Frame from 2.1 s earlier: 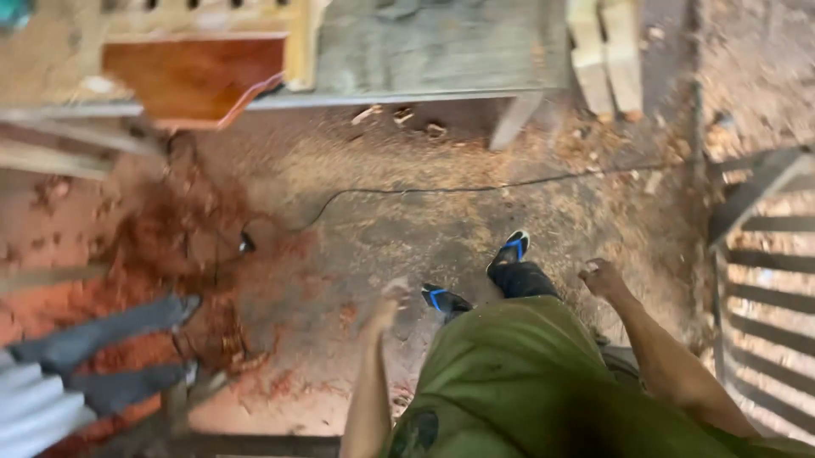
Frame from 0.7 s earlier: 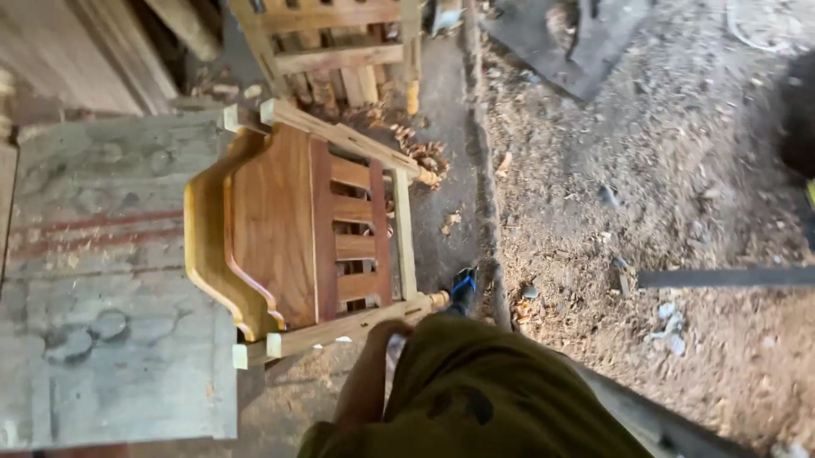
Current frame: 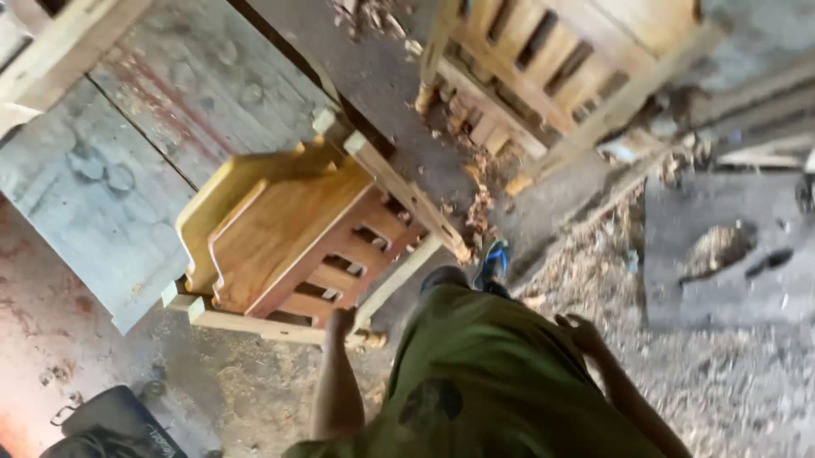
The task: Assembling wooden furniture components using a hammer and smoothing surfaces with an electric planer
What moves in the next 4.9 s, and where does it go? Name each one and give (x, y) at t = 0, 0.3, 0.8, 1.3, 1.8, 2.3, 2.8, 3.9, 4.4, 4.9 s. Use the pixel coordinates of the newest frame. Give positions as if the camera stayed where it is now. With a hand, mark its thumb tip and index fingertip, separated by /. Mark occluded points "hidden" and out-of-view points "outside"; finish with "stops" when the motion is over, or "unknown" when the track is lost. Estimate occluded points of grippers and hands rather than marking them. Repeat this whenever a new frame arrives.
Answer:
slatted wooden frame with turned legs: (45, 45) (45, 45) (45, 45) (45, 45) outside outside outside outside outside outside
left hand: (361, 303)/(358, 303) (438, 231)/(435, 238) outside/(406, 9) outside outside outside outside outside outside outside
right hand: (557, 314)/(563, 313) (607, 179)/(612, 183) (491, 56)/(489, 50) outside outside outside outside outside outside outside

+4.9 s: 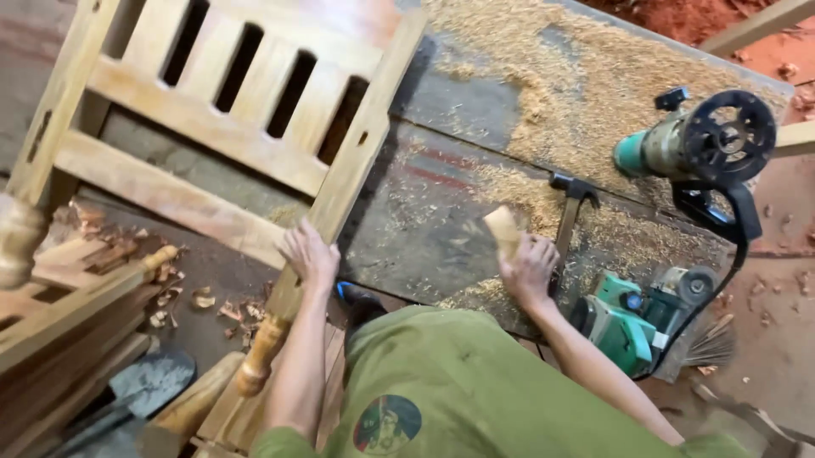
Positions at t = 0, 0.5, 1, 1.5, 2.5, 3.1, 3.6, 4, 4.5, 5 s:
slatted wooden frame with turned legs: (216, 114) (206, 122) (198, 137) (205, 138) (243, 152) (243, 144) (225, 140) (254, 144) (261, 147) (271, 148)
reddish curved wooden panel: (337, 13) (338, 15) (300, 18) (285, 18) (285, 34) (288, 32) (263, 31) (287, 44) stops
claw hammer: (565, 229) (566, 218) (531, 199) (283, 163) (188, 129) (292, 189) (307, 181) (295, 195) (308, 191) (289, 196)
small wooden block: (506, 235) (413, 243) (282, 238) (299, 236) (305, 240) (313, 241) (305, 241) (316, 244) (322, 247) (328, 243)
left hand: (333, 242)/(309, 220) (400, 266)/(388, 240) (275, 251)/(277, 246) (292, 258)/(289, 242) (294, 260)/(293, 247) (301, 265)/(299, 246) (295, 266)/(295, 255) (304, 270)/(302, 256) (308, 271)/(310, 262) (313, 260)/(312, 250)
right hand: (502, 254)/(524, 239) (487, 242)/(513, 211) (479, 216)/(497, 217) (230, 171)/(237, 170) (195, 146)/(193, 146) (245, 174)/(232, 174) (293, 179)/(292, 174) (260, 188)/(258, 181) (301, 188)/(297, 185) (285, 184)/(287, 186)

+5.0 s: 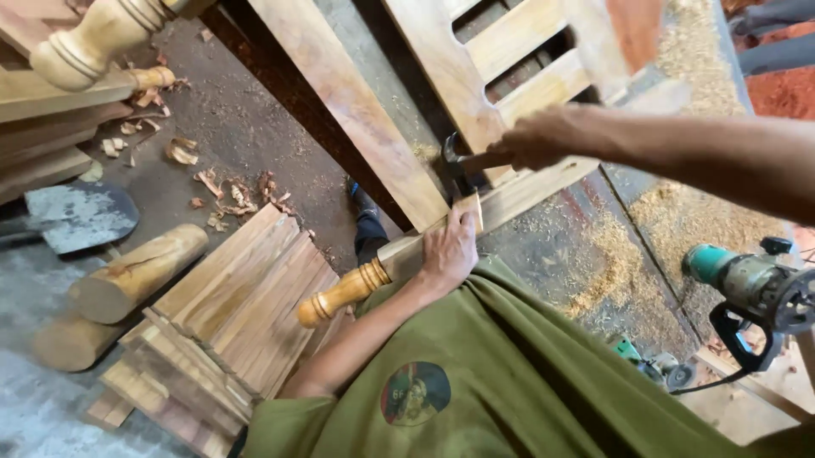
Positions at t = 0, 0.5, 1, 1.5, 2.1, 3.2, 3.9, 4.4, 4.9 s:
slatted wooden frame with turned legs: (456, 76) (447, 35) (470, 50) (463, 60) (452, 40) (446, 56) (429, 52) (441, 53) (432, 81)
reddish curved wooden panel: (637, 28) outside (805, 31) (805, 31) (805, 31) (727, 2) (751, 100) (708, 174) (708, 174)
claw hammer: (490, 159) (677, 126) (617, 313) (620, 305) stops
small wooden block: (467, 214) (486, 207) (554, 275) stops
left hand: (468, 232)/(468, 219) (488, 234)/(484, 209) (549, 286)/(535, 268) (476, 138)/(444, 141) (490, 121)/(468, 142) (466, 113)/(441, 157) (452, 160)/(437, 168) (454, 172)/(442, 179) (467, 177)/(450, 194)
right hand: (517, 155)/(505, 152) (614, 174)/(632, 169) (594, 307)/(592, 318) (663, 195)/(689, 194) (663, 127)/(689, 126) (704, 91)/(700, 125) (694, 173)/(702, 174) (547, 178)/(553, 174) (488, 209)/(496, 206)

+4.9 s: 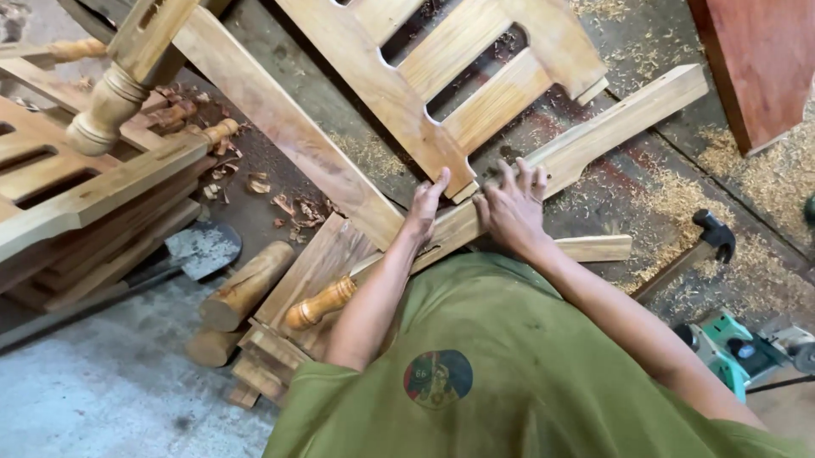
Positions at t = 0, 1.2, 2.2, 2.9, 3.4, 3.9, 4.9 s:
slatted wooden frame with turned legs: (382, 89) (374, 48) (383, 59) (371, 56) (370, 64) (367, 55) (379, 64)
claw hammer: (678, 267) (678, 267) (683, 291) (552, 268) (544, 268) (541, 266) (593, 225)
small wooden block: (592, 248) (592, 247) (599, 270) stops
left hand: (451, 169)/(447, 186) (480, 163)/(469, 177) (453, 161)/(445, 167) (466, 168)/(449, 180) (468, 177)/(461, 183) (466, 178)/(458, 189) (462, 168)/(425, 163)
right hand: (479, 197)/(491, 192) (582, 235)/(598, 259) (656, 296)/(653, 299) (544, 269)/(532, 273) (545, 279)/(528, 279) (537, 273)/(523, 275) (576, 225)/(568, 233)

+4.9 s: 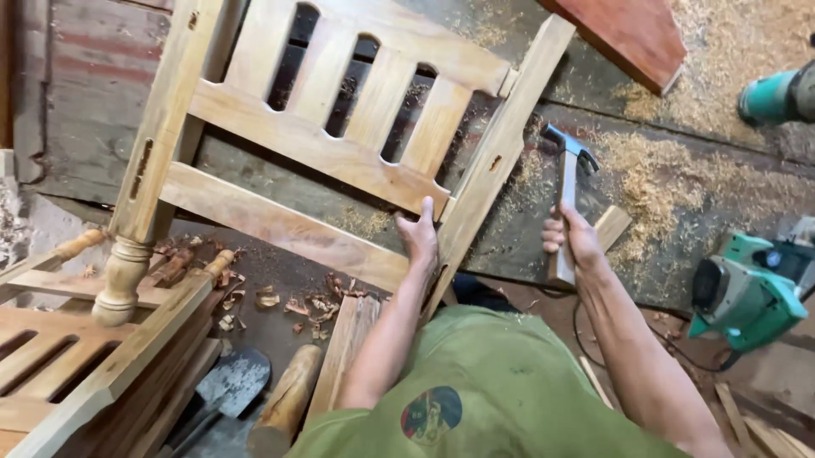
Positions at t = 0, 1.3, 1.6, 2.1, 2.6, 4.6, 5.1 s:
slatted wooden frame with turned legs: (331, 142) (317, 127) (321, 118) (332, 123) (334, 135) outside (663, 408)
claw hammer: (567, 197) (573, 136) (578, 126) (575, 130) (674, 214) (792, 388) (792, 388)
small wooden block: (605, 232) (605, 232) (605, 232) (605, 232) (605, 232) outside outside
left hand: (434, 197)/(403, 207) (458, 119)/(424, 101) (456, 116)/(426, 102) (457, 113)/(421, 96) (213, 111)/(183, 90) unknown
right hand: (553, 204)/(550, 214) (581, 151)/(566, 162) (583, 147)/(571, 159) (567, 146)/(562, 156) (638, 241)/(644, 245) unknown

